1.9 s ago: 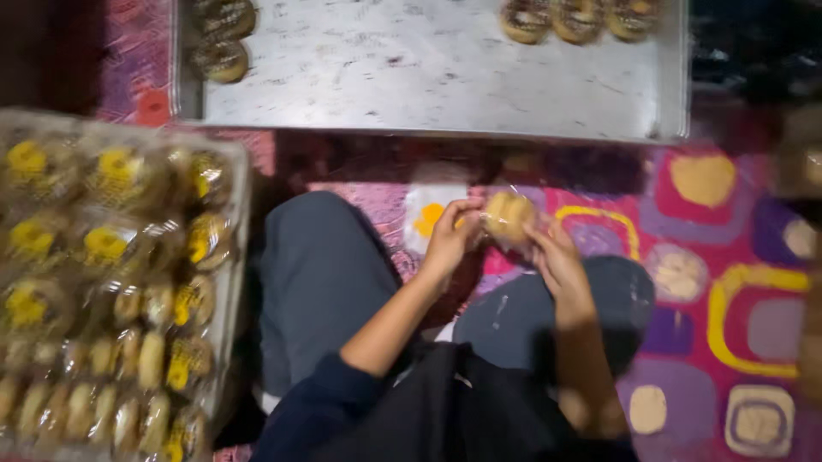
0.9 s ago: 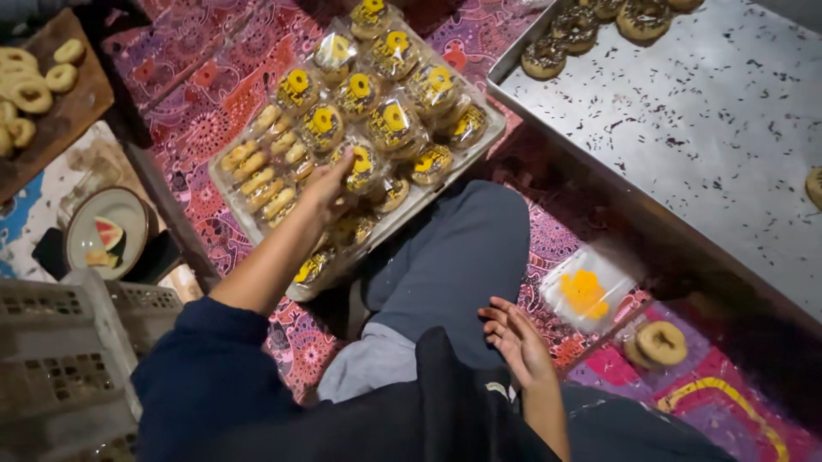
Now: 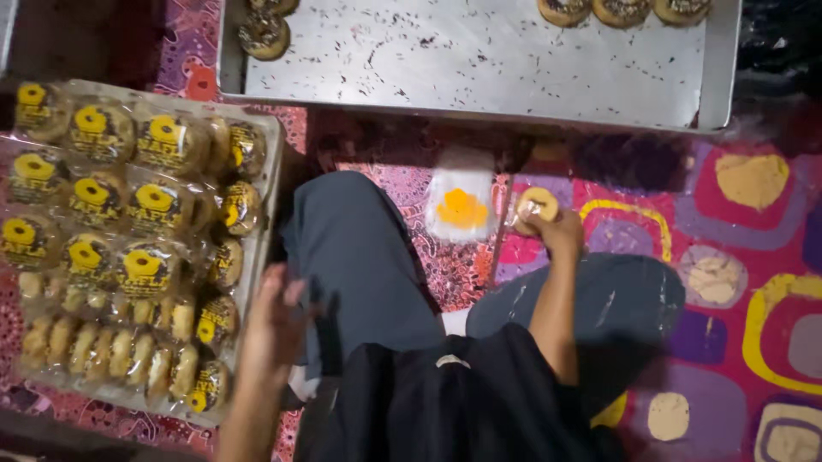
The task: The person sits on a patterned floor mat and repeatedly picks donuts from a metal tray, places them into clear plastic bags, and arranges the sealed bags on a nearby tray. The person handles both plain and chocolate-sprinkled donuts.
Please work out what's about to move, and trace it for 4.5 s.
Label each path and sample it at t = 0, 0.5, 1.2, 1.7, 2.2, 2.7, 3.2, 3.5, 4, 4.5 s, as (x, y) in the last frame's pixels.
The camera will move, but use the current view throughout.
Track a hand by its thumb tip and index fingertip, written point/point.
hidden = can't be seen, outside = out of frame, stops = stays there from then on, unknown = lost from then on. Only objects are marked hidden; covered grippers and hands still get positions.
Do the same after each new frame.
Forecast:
bagged donuts with yellow label: (536, 209) (417, 331) (61, 302) (77, 276) (44, 290) stops
chocolate-sprinkled donut: outside outside outside outside outside outside outside outside (490, 189) (530, 255)
clear bag with yellow label: hidden hidden hidden hidden hidden (486, 237) (295, 135) (356, 124) (474, 169) (515, 244)
left hand: (271, 283)/(284, 269) (406, 278)/(455, 303) (74, 296)/(53, 318) (69, 271)/outside (386, 218)/(381, 190) (470, 216)/(457, 173) (242, 96)/(270, 81) (309, 88)/(336, 72) (473, 150)/(481, 138) (506, 222)/(508, 205)
right hand: (529, 222)/(545, 218) (475, 311)/(465, 285) (489, 335)/(487, 298) (530, 319)/(536, 294) (551, 262)/(553, 242) (469, 196)/(475, 206) outside outside (498, 193)/(593, 118) (561, 229)/(555, 225)

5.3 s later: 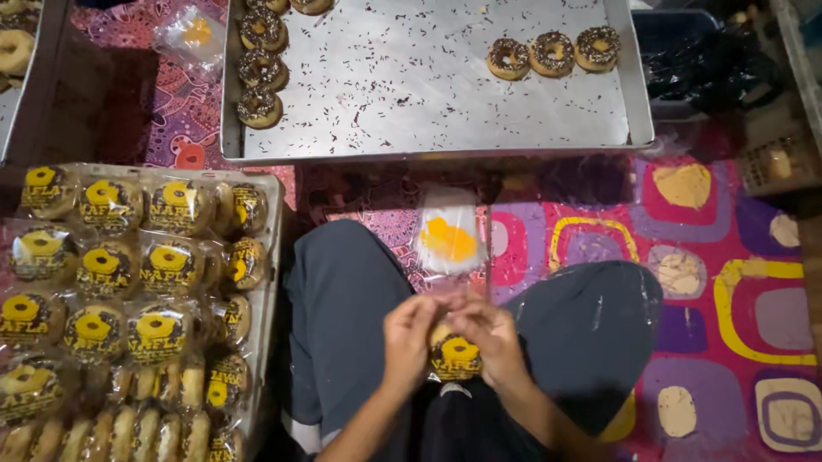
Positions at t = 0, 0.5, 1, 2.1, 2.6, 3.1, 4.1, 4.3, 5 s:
chocolate-sprinkled donut: (455, 352) (369, 323) (533, 259) stops
white plastic basket: hidden hidden hidden outside outside outside (791, 58) (736, 40) (493, 1)
clear bag with yellow label: (455, 346) (369, 323) (532, 257) stops
clear bag with yellow label: hidden hidden (445, 253) hidden hidden hidden (357, 318) (354, 317) (383, 278)
left hand: (431, 290)/(450, 279) (352, 345)/(350, 336) (436, 265)/(421, 228) unknown
right hand: (462, 312)/(456, 308) (391, 328)/(396, 308) (452, 235)/(456, 224) (654, 409)/(671, 384) outside outside (804, 189)/(799, 171) outside/(817, 54) (518, 124)/(541, 79)

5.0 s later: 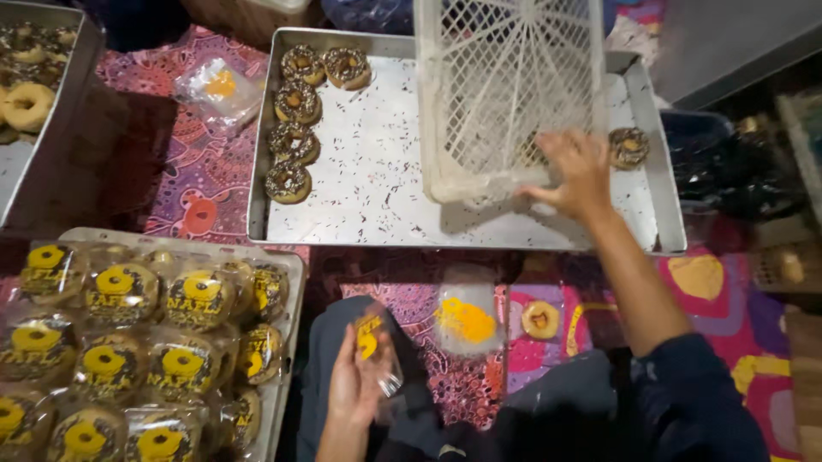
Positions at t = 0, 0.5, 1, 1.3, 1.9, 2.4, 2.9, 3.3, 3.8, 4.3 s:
chocolate-sprinkled donut: (524, 145) (524, 145) (500, 320) (482, 345) outside outside (384, 409) (547, 329) (534, 334) (534, 334)
clear bag with yellow label: (376, 349) (389, 335) (464, 303) (483, 350) outside outside (385, 412) (548, 330) (534, 334) (534, 334)
clear bag with yellow label: hidden hidden hidden hidden hidden hidden hidden hidden (469, 331) (254, 333)
left hand: (346, 330)/(370, 326) (358, 316)/(381, 309) (409, 294)/(428, 282) (480, 325)/(474, 310) (518, 450)/(526, 432) (468, 431)/(481, 414) (380, 434)/(371, 421) (453, 330)/(443, 303) (454, 318)/(432, 278) (223, 323)/(257, 294)
right hand: (525, 190)/(550, 150) (507, 177)/(537, 124) (502, 351)/(577, 294) (501, 371)/(566, 322) (549, 433)/(548, 414) (486, 439)/(473, 424) (412, 404)/(417, 391) (542, 317)/(555, 301) (443, 310)/(442, 303) (283, 224)/(292, 155)

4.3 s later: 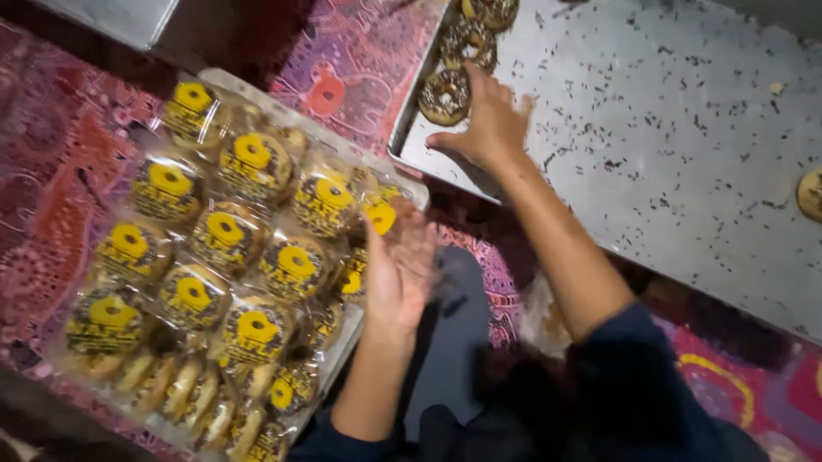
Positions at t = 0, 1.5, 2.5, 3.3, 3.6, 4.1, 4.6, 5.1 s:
chocolate-sprinkled donut: (446, 98) outside (496, 379) (680, 353) stops
chocolate-sprinkled donut: (469, 47) (469, 47) (469, 47) (469, 47) (469, 47) (469, 47) (516, 116) (613, 322)
clear bag with yellow label: (398, 241) outside (502, 387) (681, 353) stops
clear bag with yellow label: hidden hidden hidden (555, 297) (553, 310) (504, 293) (445, 225) (591, 294)
left hand: (365, 219)/(401, 202) outside (463, 377)/(458, 356) (533, 301)/(521, 266) (528, 319)/(540, 261) (470, 261)/(474, 245) (415, 205)/(446, 191) (590, 300)/(596, 279)
right hand: (443, 137)/(482, 60) (769, 422)/(789, 394) (505, 365)/(507, 359) (555, 307)/(604, 282) (545, 289)/(548, 276) (508, 369)/(504, 310) (500, 154)/(546, 89) (601, 362)/(721, 325)

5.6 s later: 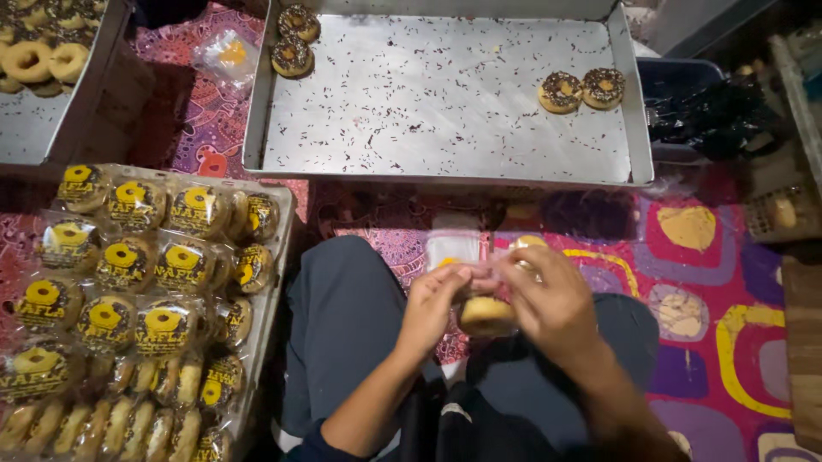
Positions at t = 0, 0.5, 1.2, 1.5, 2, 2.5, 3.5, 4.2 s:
chocolate-sprinkled donut: (529, 249) (529, 249) (529, 249) (529, 249) (529, 249) (529, 249) (176, 367) hidden
chocolate-sprinkled donut: (487, 314) (484, 347) (450, 358) (469, 356) (448, 365) (401, 321) (163, 380) (88, 370)
clear bag with yellow label: (528, 245) (528, 245) (528, 245) (528, 245) (528, 245) (528, 245) (175, 367) hidden
clear bag with yellow label: (487, 303) (484, 345) (460, 347) (469, 356) (447, 363) (401, 321) (164, 380) (88, 370)
left hand: (475, 279)/(492, 273) (479, 330)/(493, 334) (453, 327)/(470, 327) (466, 336)/(477, 327) (449, 318)/(467, 313) (395, 341)/(391, 332) (160, 381)/(172, 366) (185, 348)/(145, 345)
right hand: (509, 289)/(504, 270) (509, 344)/(508, 325) (529, 283)/(529, 273) (485, 329)/(489, 313) (465, 350)/(458, 334) (433, 327)/(436, 320) (394, 352)/(370, 348) (503, 304)/(493, 292)

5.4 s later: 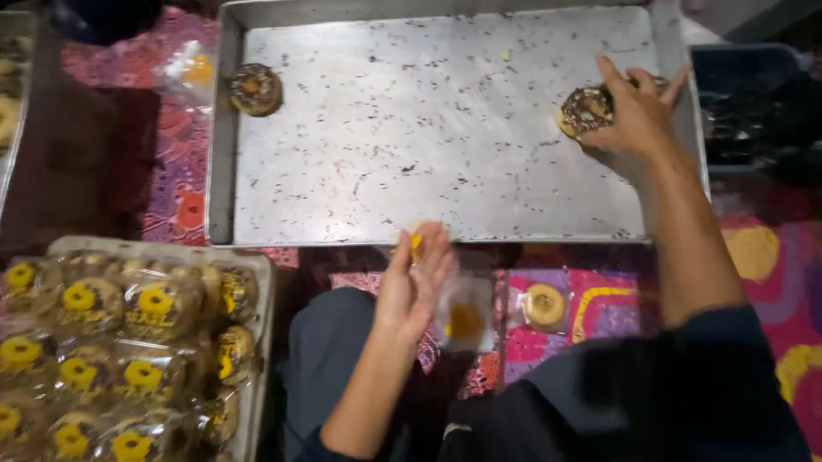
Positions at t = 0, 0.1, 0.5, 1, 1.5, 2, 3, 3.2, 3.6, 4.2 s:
chocolate-sprinkled donut: (588, 113) (580, 140) (492, 361) outside outside outside (535, 302) (549, 292) stops
chocolate-sprinkled donut: (652, 90) (652, 90) (652, 90) (652, 90) (652, 90) (652, 90) (652, 90) (652, 90) (652, 90) (628, 54)
clear bag with yellow label: (424, 259) (441, 249) (468, 288) (500, 371) (510, 446) outside (535, 300) (549, 292) stops
clear bag with yellow label: hidden hidden hidden hidden hidden hidden (456, 317) (456, 317) (461, 314) (404, 216)
left hand: (398, 235)/(429, 227) (407, 223)/(442, 211) (469, 289)/(477, 269) (481, 353)/(488, 337) (507, 447)/(521, 434) (455, 450)/(492, 444) (425, 344)/(407, 308) (445, 331)/(429, 273) (442, 312)/(407, 272) (390, 223)/(410, 205)
right hand: (573, 153)/(605, 58) (561, 190)/(616, 94) (477, 336)/(562, 274) (527, 375)/(523, 354) (566, 448)/(572, 436) outside/(478, 447) (539, 298)/(554, 292) (471, 291)/(466, 278) (448, 304)/(448, 295) (602, 106)/(649, 10)

